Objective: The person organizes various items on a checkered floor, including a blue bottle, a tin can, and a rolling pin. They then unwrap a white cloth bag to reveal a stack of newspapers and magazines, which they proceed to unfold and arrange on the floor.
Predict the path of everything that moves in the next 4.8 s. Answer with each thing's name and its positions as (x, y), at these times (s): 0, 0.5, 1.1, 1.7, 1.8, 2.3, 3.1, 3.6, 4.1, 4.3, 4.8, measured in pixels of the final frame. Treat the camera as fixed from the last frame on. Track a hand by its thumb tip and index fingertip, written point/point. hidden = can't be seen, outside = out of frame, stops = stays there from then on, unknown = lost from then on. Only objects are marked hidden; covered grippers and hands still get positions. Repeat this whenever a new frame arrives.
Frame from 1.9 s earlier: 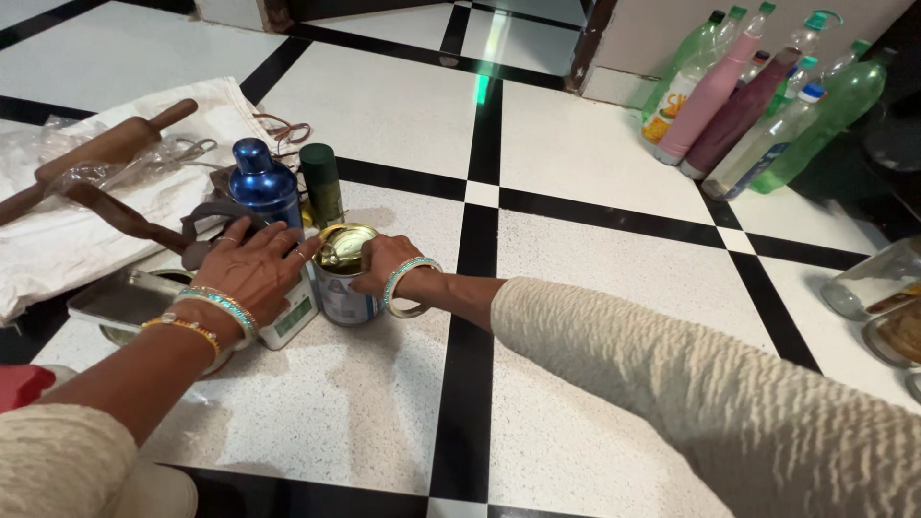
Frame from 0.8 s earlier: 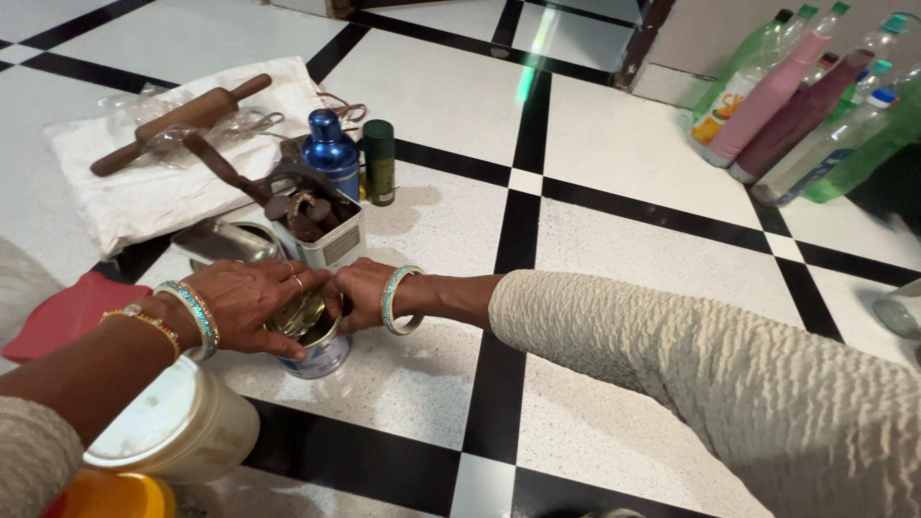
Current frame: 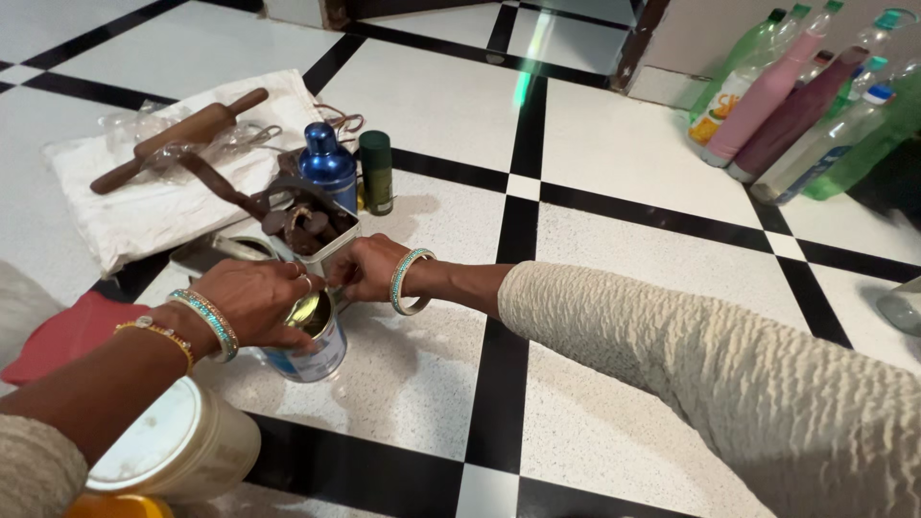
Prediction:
dark green spray can: (376, 171) (376, 171) (376, 171) (376, 171) (376, 171) (376, 171) (375, 159) (382, 184) (394, 230) (371, 258) (333, 281)
left hand: (308, 350)/(326, 281) (339, 210)/(328, 191) (335, 148)/(310, 128) (328, 162)/(301, 141) (327, 167)/(295, 148) (313, 177)/(286, 181) (316, 150)/(296, 131) (342, 167)/(323, 96) (338, 197)/(339, 148) (328, 218)/(339, 176) (302, 233)/(320, 173)
right hand: (350, 295)/(338, 284) (365, 229)/(365, 231) (364, 166)/(361, 156) (372, 241)/(379, 240) (362, 244)/(376, 244) (343, 210)/(361, 231) (368, 170)/(381, 141) (381, 195)/(369, 144) (380, 226)/(392, 197) (365, 252)/(372, 227) (326, 295)/(319, 243)

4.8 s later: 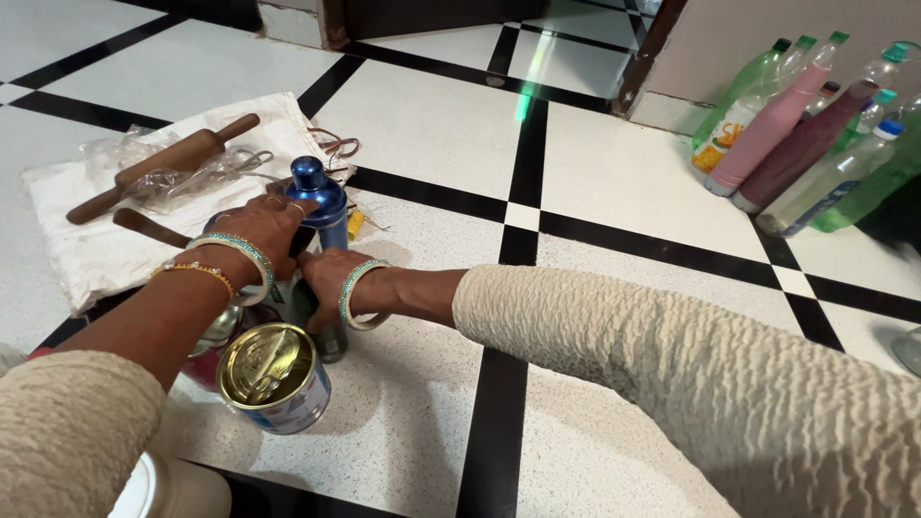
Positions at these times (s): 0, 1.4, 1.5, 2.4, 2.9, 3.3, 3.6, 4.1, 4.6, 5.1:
blue metallic shaker bottle: (318, 206) (345, 226) (353, 231) (345, 286) (361, 260) stops
rusty electric motor with wires: (282, 189) (282, 189) (282, 189) (282, 189) (282, 189) (320, 183) (326, 184) (333, 187) (331, 203) (333, 216)
left hand: (291, 266)/(311, 202) (327, 234)/(283, 162) (325, 235)/(288, 167) (289, 221)/(282, 207) (280, 204)/(283, 177) (292, 175)/(278, 157) (308, 174)/(287, 155) (320, 180)/(295, 160) (316, 214)/(306, 194) (301, 215)/(293, 202)
right hand: (314, 333)/(309, 276) (343, 206)/(337, 183) (351, 205)/(346, 182) (332, 252)/(338, 243) (300, 183)/(336, 201) (334, 184)/(337, 189) (340, 201)/(323, 176) (335, 227)/(320, 192) (334, 240)/(302, 183) (337, 247)/(323, 221)

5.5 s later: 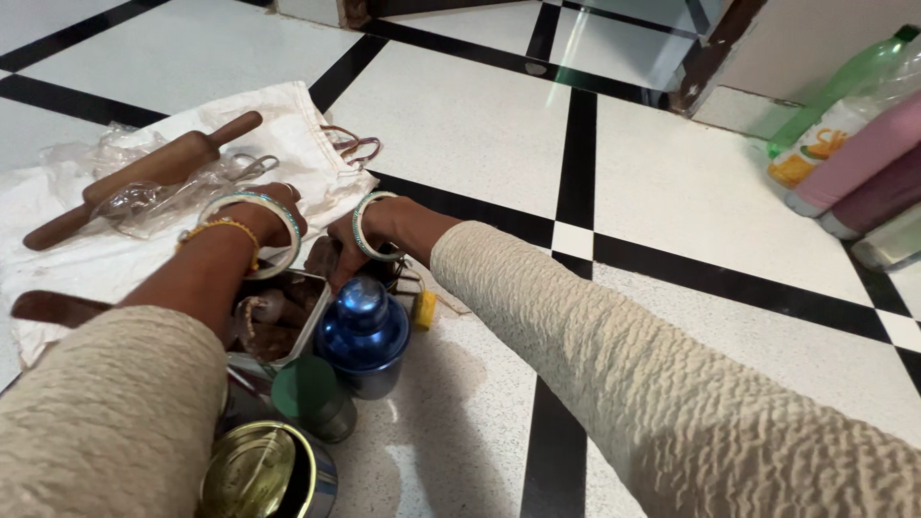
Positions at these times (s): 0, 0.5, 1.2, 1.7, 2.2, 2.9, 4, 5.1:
wooden rolling pin: (151, 174) (151, 174) (151, 174) (151, 174) (151, 174) (151, 174) (197, 154) (126, 154)
left hand: (290, 229)/(291, 209) (297, 196)/(308, 178) (291, 189)/(307, 166) (290, 193)/(303, 169) (266, 197)/(278, 175) (272, 174)/(279, 156) (188, 203)/(208, 154) (133, 187)/(132, 172)
right hand: (339, 297)/(342, 258) (316, 271)/(335, 242) (347, 206)/(346, 197) (382, 257)/(357, 221) (366, 243)/(345, 221) (339, 194)/(308, 196) (241, 184)/(200, 128) (213, 77)/(203, 90)

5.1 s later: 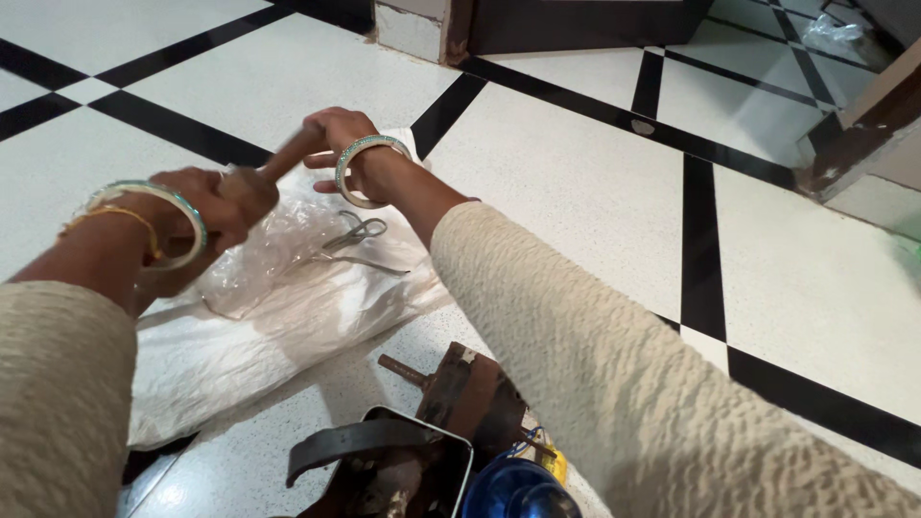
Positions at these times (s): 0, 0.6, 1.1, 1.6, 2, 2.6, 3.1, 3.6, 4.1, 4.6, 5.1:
wooden rolling pin: (230, 209) (199, 201) (225, 195) (286, 200) (296, 198) (250, 204) (294, 225) (294, 239) (305, 241) (425, 225) (636, 238)
clear crumpled plastic bag: (266, 252) (245, 243) (346, 156) (412, 137) (388, 141) (277, 133) (332, 166) (342, 173) (391, 159) (549, 159) (800, 190)
coiled grey cable: (353, 240) (353, 240) (353, 240) (353, 240) (353, 240) (353, 240) (361, 256) (429, 226) (425, 216) (539, 170) (739, 262)
white cloth bag with handles: (281, 305) (281, 305) (281, 305) (281, 305) (281, 305) (281, 305) (281, 305) (281, 305) (300, 266) (379, 258) (616, 269)
left hand: (232, 248)/(230, 223) (222, 216)/(215, 190) (251, 202)/(247, 185) (299, 209)/(302, 186) (324, 193)/(325, 167) (283, 188)/(235, 180) (325, 210)/(296, 197) (325, 228)/(306, 215) (332, 240)/(310, 221) (441, 231)/(406, 194) (609, 269)/(590, 217)
right hand: (328, 124)/(312, 133) (323, 281)/(295, 229) (390, 193)/(386, 170) (389, 187)/(409, 187) (341, 192)/(374, 175) (337, 248)/(333, 198) (382, 254)/(372, 253) (430, 257)/(451, 247) (433, 238)/(446, 231) (536, 192)/(539, 201) (757, 281)/(753, 294)

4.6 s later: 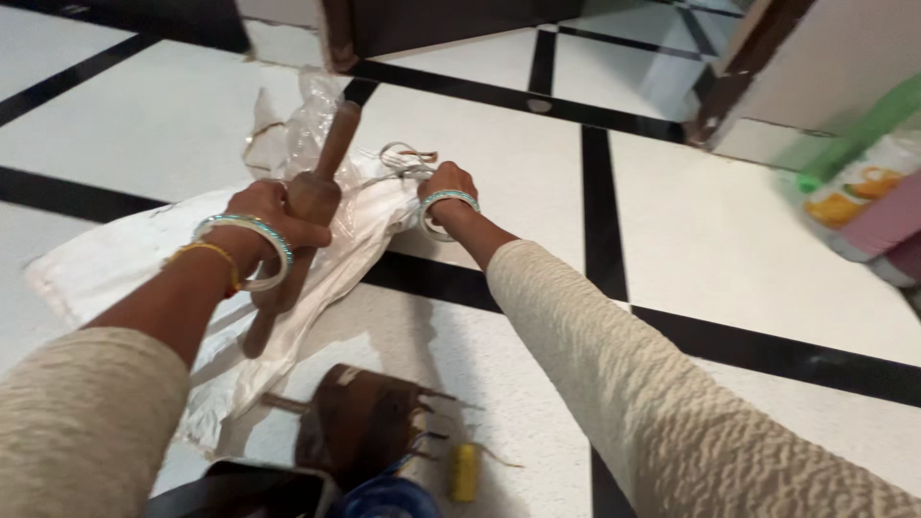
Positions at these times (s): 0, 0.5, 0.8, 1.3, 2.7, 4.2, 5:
wooden rolling pin: (298, 237) (494, 209) (595, 242) (636, 265) outside outside outside
clear crumpled plastic bag: (302, 151) (494, 129) (623, 162) (687, 174) outside outside outside
coiled grey cable: (403, 163) (624, 213) (702, 312) (652, 388) outside stops
white cloth bag with handles: (237, 281) (505, 243) (605, 273) (661, 333) (642, 378) (642, 378) (652, 363)
left hand: (326, 241)/(289, 211) (500, 245)/(474, 198) (582, 275)/(574, 215) (612, 294)/(624, 238) outside/(890, 447) outside outside
right hand: (426, 184)/(434, 192) (651, 228)/(653, 240) (708, 364)/(716, 358) (602, 427)/(608, 433) outside outside outside

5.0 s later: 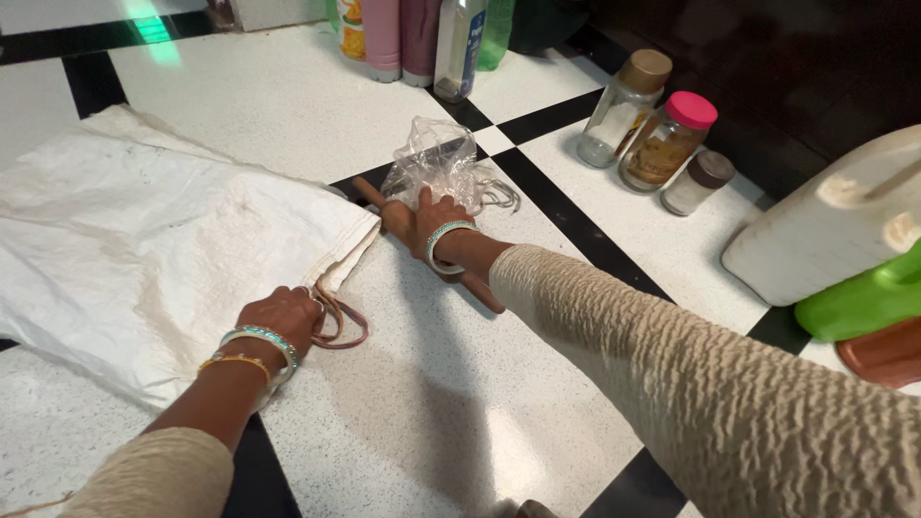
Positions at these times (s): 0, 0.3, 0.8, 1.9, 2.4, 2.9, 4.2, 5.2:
clear crumpled plastic bag: (436, 170) (428, 158) (444, 155) (460, 163) (491, 178) stops
white cloth bag with handles: (166, 259) (150, 254) (127, 253) (136, 250) (91, 274) (89, 261) (151, 247) (178, 246)
left hand: (308, 321)/(310, 319) (280, 274)/(277, 267) (271, 243)/(269, 250) (275, 206)/(272, 212) (86, 134)/(99, 143) (56, 111)/(81, 120) (135, 268)/(85, 287) (120, 266)/(113, 279)
right hand: (414, 258)/(429, 194) (419, 241)/(423, 183) (438, 227)/(438, 197) (451, 194)/(463, 168) (298, 268)/(278, 237) (255, 271)/(274, 233) (238, 248)/(254, 252) (245, 285)/(259, 293)

